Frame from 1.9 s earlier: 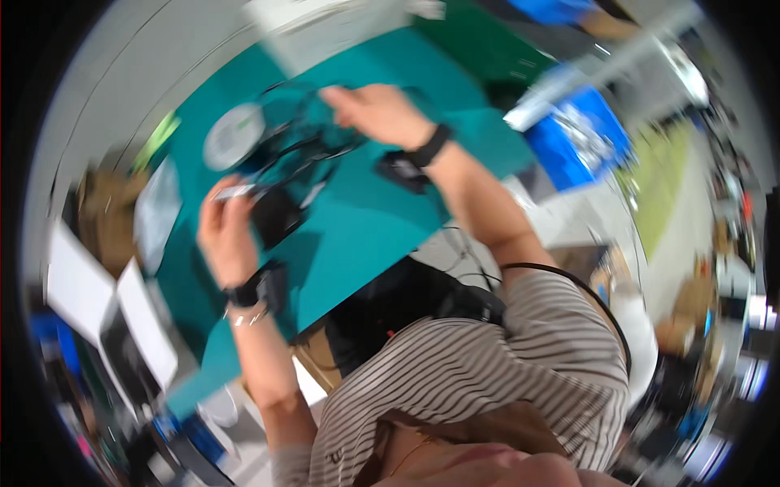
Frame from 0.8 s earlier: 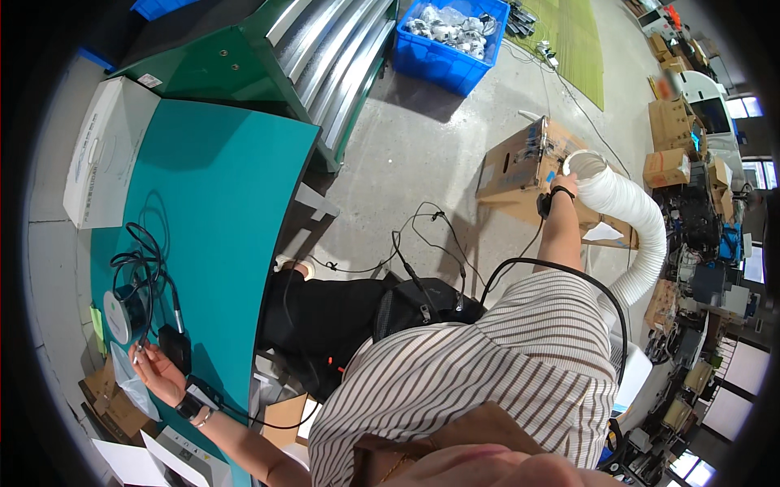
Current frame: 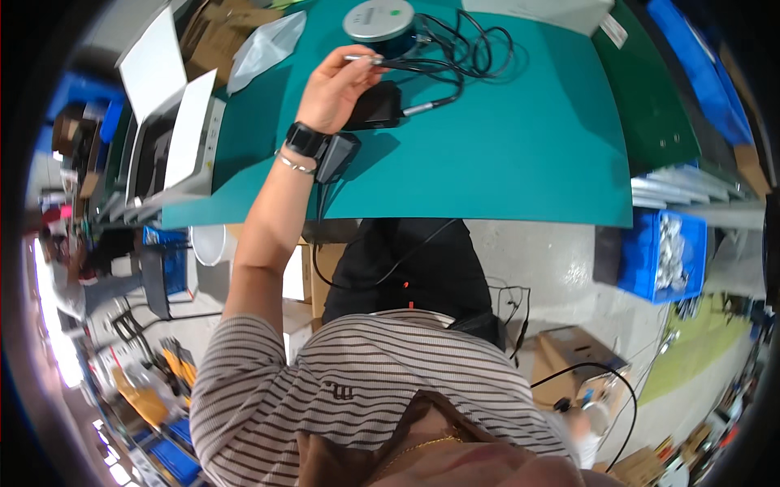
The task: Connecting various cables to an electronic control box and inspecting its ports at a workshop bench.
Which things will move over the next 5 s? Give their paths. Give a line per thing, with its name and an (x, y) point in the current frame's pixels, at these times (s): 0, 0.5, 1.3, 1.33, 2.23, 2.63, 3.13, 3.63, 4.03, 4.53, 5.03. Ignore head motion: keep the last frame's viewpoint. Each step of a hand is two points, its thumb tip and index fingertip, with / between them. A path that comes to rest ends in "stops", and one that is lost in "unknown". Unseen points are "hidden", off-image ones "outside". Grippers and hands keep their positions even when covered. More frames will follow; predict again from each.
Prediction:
long black sensor cable with silver plug: (463, 49) (459, 49) (438, 57) (439, 56) (455, 54) (468, 60) (450, 42) (413, 26) (402, 22) stops
white flexible duct hose: (591, 432) (593, 427) (578, 458) (579, 457) (579, 458) (581, 457) (577, 410) hidden hidden hidden hidden
left hand: (359, 62)/(369, 53) (359, 61)/(369, 51) (344, 61)/(356, 50) (340, 60)/(353, 49) (341, 58)/(354, 47) (354, 61)/(364, 51) (372, 63)/(381, 53) (364, 62)/(376, 50) (360, 61)/(376, 53) (360, 62)/(374, 57) (377, 72)/(387, 65)
right hand: (593, 402)/(589, 411) (596, 408)/(595, 418) (579, 429)/(581, 442) (578, 431)/(580, 444) (574, 431)/(581, 448) (585, 422)/(591, 440) (671, 268)/(686, 259) (403, 72)/(403, 60) (423, 73)/(421, 55) (492, 34)/(500, 15) (422, 79)/(416, 60)

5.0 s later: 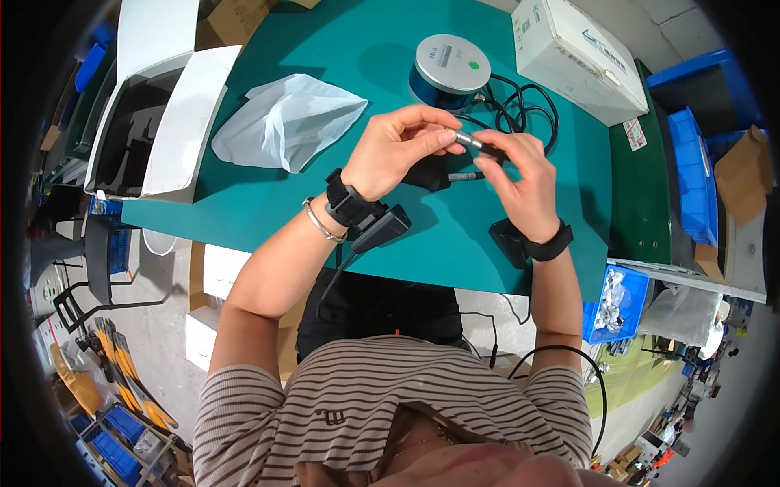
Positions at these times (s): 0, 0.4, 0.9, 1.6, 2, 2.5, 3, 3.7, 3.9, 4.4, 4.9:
black control box with short lead: (429, 173) (429, 173) (429, 173) (429, 173) (429, 173) (429, 173) (429, 173) (470, 117) (476, 120) (469, 129) (468, 137)
long black sensor cable with silver plug: (519, 112) (514, 109) (505, 113) (530, 120) (536, 133) stops
left hand: (449, 135)/(456, 126) (455, 149)/(462, 130) (452, 136)/(458, 127) (421, 104)/(432, 97) (406, 95)/(415, 89) (407, 96)/(416, 91) (402, 93)/(403, 78) (412, 92)/(420, 89) (430, 101)/(450, 110) (440, 111)/(463, 125) (441, 132)/(464, 129)
right hand: (485, 156)/(489, 136) (482, 157)/(489, 144) (480, 157)/(485, 141) (567, 125)/(567, 111) (566, 119)/(569, 109) (541, 152)/(556, 129) (478, 145)/(493, 105) (467, 147)/(487, 95) (475, 145)/(499, 97) (467, 147)/(485, 108) (520, 120)/(476, 122)

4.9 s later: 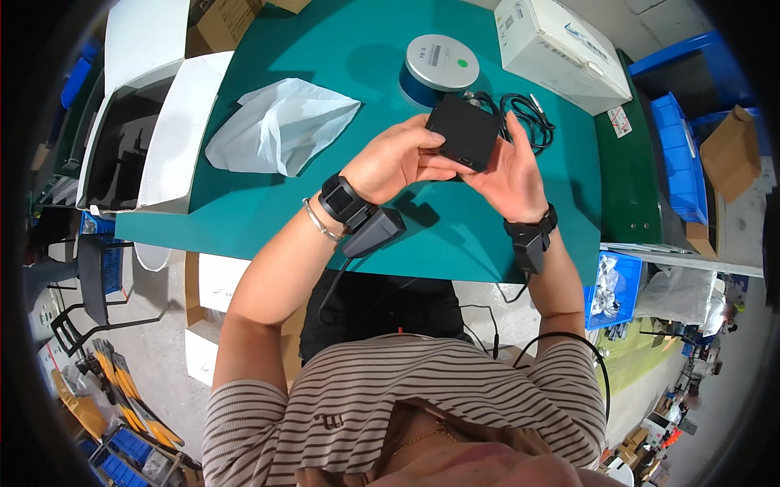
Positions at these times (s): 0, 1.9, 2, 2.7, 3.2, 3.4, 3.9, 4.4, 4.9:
black control box with short lead: (462, 133) (465, 136) (465, 136) (460, 134) (461, 130) (450, 132) (400, 96) (393, 97) (407, 100)
left hand: (436, 129)/(456, 126) (453, 136)/(444, 107) (453, 136)/(444, 107) (460, 138)/(442, 106) (419, 100)/(439, 105) (440, 119)/(441, 115) (369, 80)/(390, 81) (364, 81)/(391, 83) (378, 85)/(404, 89)
right hand: (510, 114)/(467, 118) (501, 131)/(473, 137) (501, 131)/(473, 137) (501, 131)/(469, 134) (496, 134)/(466, 125) (469, 150)/(471, 110) (469, 211)/(460, 186) (450, 164)/(441, 158) (519, 129)/(499, 158)

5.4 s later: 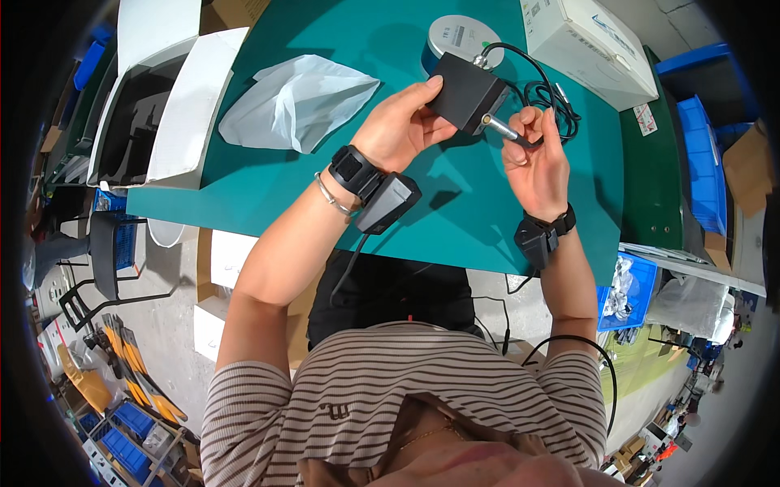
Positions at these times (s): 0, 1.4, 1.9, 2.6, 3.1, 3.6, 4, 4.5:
black control box with short lead: (468, 93) (479, 127) (461, 121) (457, 147) (452, 145) stops
long black sensor cable with silver plug: (552, 107) (552, 107) (552, 107) (552, 107) (552, 107) (546, 112) (551, 117) (600, 123)
left hand: (432, 78)/(451, 91) (473, 125)/(454, 110) (461, 109)/(447, 103) (461, 134)/(451, 112) (453, 129)/(452, 110) (448, 128)/(450, 111) (448, 129)/(449, 104) (451, 120)/(451, 95)
right hand: (552, 111)/(527, 122) (530, 111)/(504, 116) (520, 117)/(489, 122) (522, 164)/(504, 186) (578, 125)/(583, 118) (547, 135)/(557, 130) (562, 138)/(570, 138) (625, 118)/(616, 125)

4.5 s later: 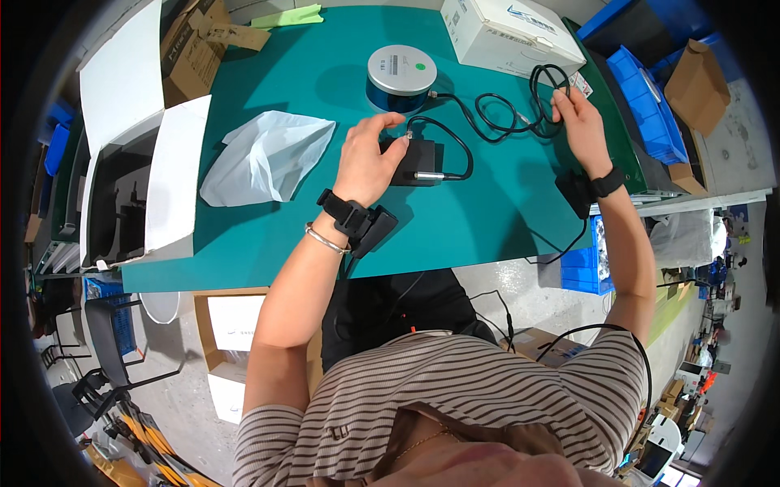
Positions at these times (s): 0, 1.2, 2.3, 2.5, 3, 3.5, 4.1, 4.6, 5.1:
long black sensor cable with silver plug: (534, 105) (456, 118) (464, 122) (460, 120) (449, 114) (446, 123) (475, 114) (497, 113) (471, 119)
left hand: (404, 141)/(398, 120) (413, 126)/(426, 127) (427, 142)/(436, 135) (438, 154)/(439, 151) (386, 111)/(405, 114) (408, 123)/(425, 124) (389, 116)/(415, 115) (443, 192)/(466, 162) (379, 117)/(396, 112)
right hand: (556, 92)/(551, 101) (520, 115)/(487, 108) (473, 192)/(451, 175) (472, 190)/(450, 170) (515, 111)/(501, 109) (470, 135)/(467, 125) (517, 104)/(518, 122) (541, 103)/(534, 121) (498, 129)/(491, 133)

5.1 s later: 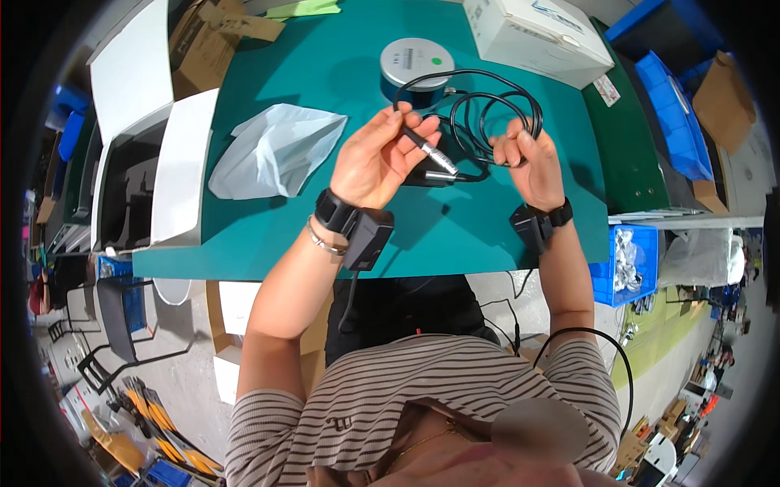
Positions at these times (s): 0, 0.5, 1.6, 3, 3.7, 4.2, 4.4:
black control box with short lead: (422, 170) (422, 170) (422, 170) (422, 170) (490, 108) (498, 115) (438, 171)
long black sensor cable with silver plug: (487, 119) (486, 118) (527, 127) (519, 121) (519, 121) (519, 121) hidden
left hand: (389, 114)/(408, 109) (409, 122)/(427, 116) (500, 160)/(508, 165) (394, 122)/(395, 112) (394, 117)/(397, 107) (413, 127)/(420, 116) (434, 152)/(436, 125)
right hand: (518, 131)/(509, 135) (498, 151)/(482, 133) (530, 128)/(505, 134) (515, 129)/(543, 101) (507, 134)/(510, 101) (537, 149)/(517, 89) (515, 210)/(489, 107)

